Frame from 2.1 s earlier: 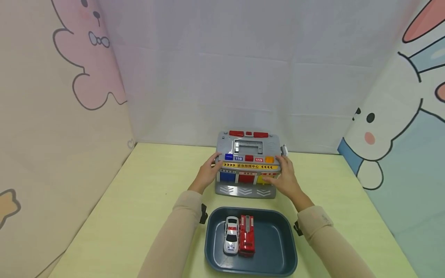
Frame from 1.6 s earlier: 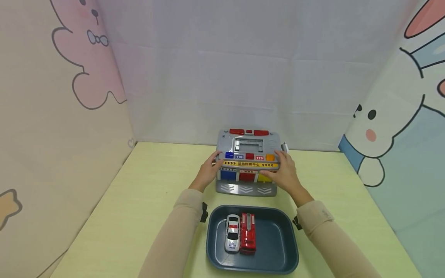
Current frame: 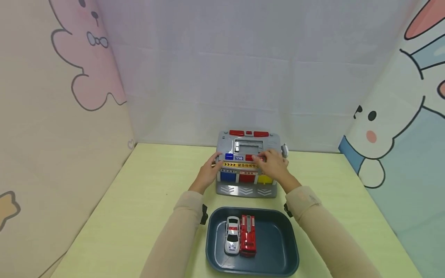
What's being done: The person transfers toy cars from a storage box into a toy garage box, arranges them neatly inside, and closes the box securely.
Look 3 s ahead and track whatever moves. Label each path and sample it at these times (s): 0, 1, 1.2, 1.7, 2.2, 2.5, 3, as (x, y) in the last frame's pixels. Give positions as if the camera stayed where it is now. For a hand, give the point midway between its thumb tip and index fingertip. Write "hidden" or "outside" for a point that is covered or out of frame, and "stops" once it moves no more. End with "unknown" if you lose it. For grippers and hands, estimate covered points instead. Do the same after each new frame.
right hand: (255, 157) (255, 157) (255, 158) (256, 157) (260, 158) (261, 162) (262, 171)

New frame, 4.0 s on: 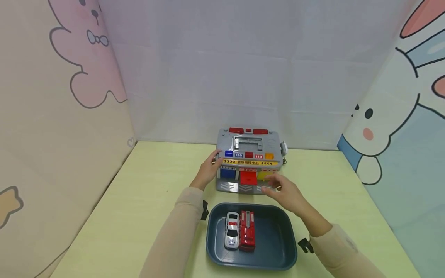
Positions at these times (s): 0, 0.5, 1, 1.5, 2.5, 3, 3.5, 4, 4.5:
right hand: (262, 185) (260, 194) (258, 204) (256, 217) (250, 226) stops

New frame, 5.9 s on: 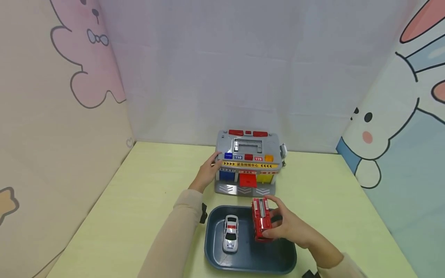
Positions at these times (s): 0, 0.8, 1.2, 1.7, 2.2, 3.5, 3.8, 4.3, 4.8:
red toy fire truck: (261, 219) (273, 205) (275, 200) (275, 194) (272, 191) (260, 191) (257, 194) (252, 195) (251, 195)
right hand: (263, 211) (274, 197) (277, 191) (278, 186) (275, 184) (261, 187) (257, 189) (253, 189) (250, 189)

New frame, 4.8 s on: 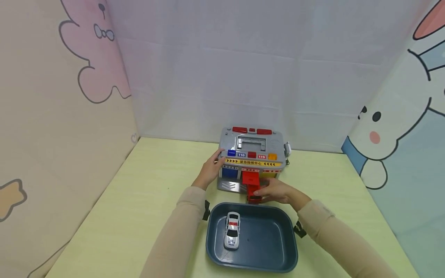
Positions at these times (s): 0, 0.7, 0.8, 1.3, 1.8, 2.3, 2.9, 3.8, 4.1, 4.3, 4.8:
right hand: (253, 187) (249, 186) (249, 186) (252, 181) (253, 181) (253, 180) (254, 180) (258, 181) (259, 181) (261, 181) (257, 173)

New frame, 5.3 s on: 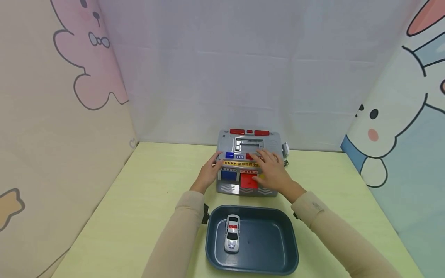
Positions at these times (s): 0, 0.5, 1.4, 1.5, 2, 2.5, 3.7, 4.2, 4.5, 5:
right hand: (250, 166) (249, 168) (248, 165) (249, 165) (250, 166) (255, 167) (266, 162) (274, 157) stops

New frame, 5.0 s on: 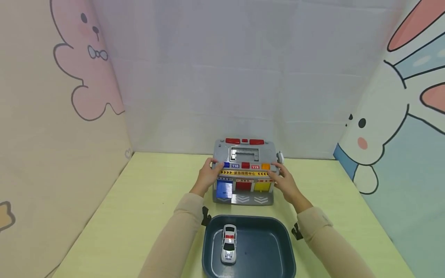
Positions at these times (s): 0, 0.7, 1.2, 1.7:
left hand: (219, 162) (216, 165) (214, 171) (218, 193)

